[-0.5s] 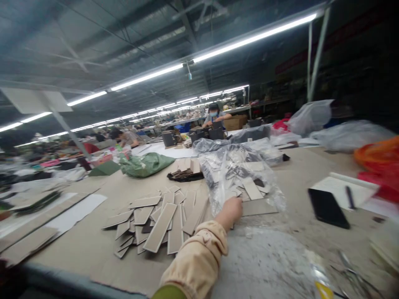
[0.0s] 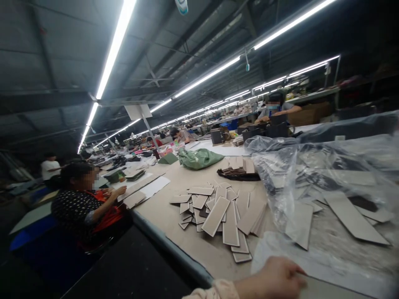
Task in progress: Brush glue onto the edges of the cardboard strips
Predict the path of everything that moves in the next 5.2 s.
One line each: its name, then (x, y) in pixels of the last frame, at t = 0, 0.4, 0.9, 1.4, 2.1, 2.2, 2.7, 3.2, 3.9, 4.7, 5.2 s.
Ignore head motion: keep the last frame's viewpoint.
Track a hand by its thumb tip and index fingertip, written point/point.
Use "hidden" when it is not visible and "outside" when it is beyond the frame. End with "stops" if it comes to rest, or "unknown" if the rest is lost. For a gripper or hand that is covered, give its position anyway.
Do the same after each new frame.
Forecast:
white strip with dark edges: (340, 275) outside outside outside stops
left hand: (304, 285)/(305, 278) (302, 295)/(300, 275) outside outside outside outside outside stops

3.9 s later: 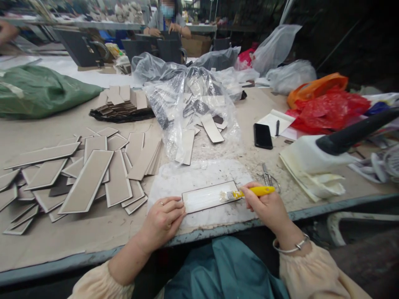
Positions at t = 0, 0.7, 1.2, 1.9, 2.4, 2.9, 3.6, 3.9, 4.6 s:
yellow-handled glue brush: (248, 193) (264, 188) (251, 193) (275, 183) (267, 184) (261, 186) (258, 188) stops
tan cardboard strip: hidden hidden hidden (147, 152) (147, 152) (144, 154) (149, 150) (149, 148) (147, 142)
left hand: (182, 214)/(187, 213) (183, 213)/(188, 212) (182, 213)/(188, 213) (147, 180)/(138, 164) (149, 176)/(136, 163) (146, 172)/(133, 164) (151, 167)/(140, 162) (145, 164)/(137, 159) (141, 161)/(134, 158)
right hand: (243, 188)/(243, 196) (258, 184)/(256, 188) (253, 191)/(251, 195) (269, 185)/(266, 179) (261, 188)/(258, 182) (254, 190)/(252, 183) (251, 192)/(248, 185) stops

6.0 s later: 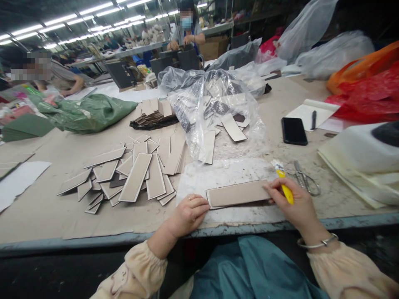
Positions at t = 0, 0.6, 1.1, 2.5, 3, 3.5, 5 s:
yellow-handled glue brush: (283, 182) (278, 181) (276, 181) (274, 182) (275, 181) (238, 200) (258, 194)
left hand: (205, 212)/(213, 209) (206, 212)/(212, 210) (207, 213)/(212, 212) (208, 212)/(212, 212) (210, 211)/(212, 213) (210, 210)/(213, 212) (226, 223)/(228, 199)
right hand: (266, 188)/(272, 189) (262, 187)/(266, 188) (261, 187)/(264, 188) (262, 188)/(262, 190) (262, 189)/(264, 190) (234, 229)/(233, 212) (248, 217)/(250, 202)

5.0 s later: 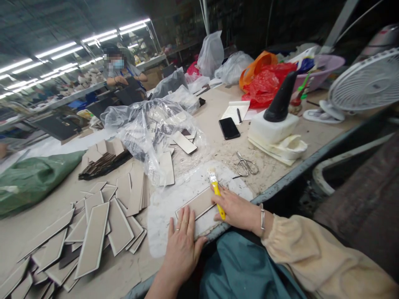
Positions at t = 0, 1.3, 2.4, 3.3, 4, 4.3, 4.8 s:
yellow-handled glue brush: (217, 194) (234, 175) (228, 184) (229, 185) (243, 167) (236, 165) (254, 171)
white strip with dark edges: (199, 205) (200, 211) (209, 226) (93, 221) stops
tan cardboard strip: (199, 205) (200, 211) (209, 227) (93, 221) stops
white strip with dark edges: (166, 169) (166, 169) (166, 169) (166, 169) (164, 166) (165, 161) (167, 161)
left hand: (202, 236)/(195, 212) (196, 220)/(197, 225) (189, 252)/(188, 267) (153, 206)/(155, 196) (169, 183)/(168, 186) (168, 174)/(162, 179) (167, 175)/(157, 174)
right hand: (217, 220)/(213, 205) (222, 189)/(226, 186) (216, 203)/(222, 198) (218, 199)/(219, 195) (259, 157)/(240, 163) (259, 156)/(244, 164) (278, 158)/(275, 170)

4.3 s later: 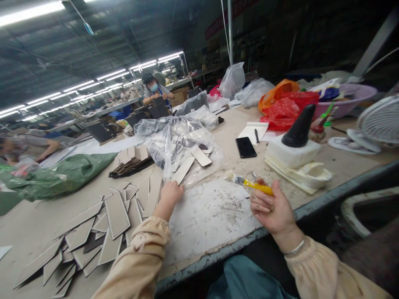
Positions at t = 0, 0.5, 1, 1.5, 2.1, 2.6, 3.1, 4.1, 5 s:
yellow-handled glue brush: (251, 184) (268, 193) (264, 193) (249, 191) (218, 219) (205, 224) (219, 215) (207, 219) (210, 221)
white strip with dark edges: (182, 170) (183, 171) (181, 171) (193, 208) (207, 223) stops
left hand: (183, 184)/(177, 187) (181, 184)/(173, 182) (181, 180)/(170, 179) (181, 224)/(173, 212) (187, 253)/(192, 245) (188, 252)/(192, 246) stops
right hand: (275, 179)/(259, 184) (294, 184)/(289, 195) (283, 196)/(277, 193) (267, 192)/(257, 189) (216, 215)/(213, 217) (199, 224)/(201, 228) (215, 213)/(218, 218) (201, 218)/(203, 222) (206, 219)/(208, 223)

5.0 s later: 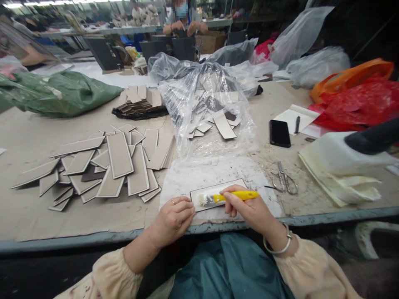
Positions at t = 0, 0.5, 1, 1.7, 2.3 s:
yellow-handled glue brush: (229, 197) (260, 192) (278, 189) (237, 194) (233, 193)
right hand: (227, 194)/(223, 197) (254, 187)/(254, 193) (268, 185)/(267, 190) (233, 191)/(230, 192) (225, 190)/(223, 193)

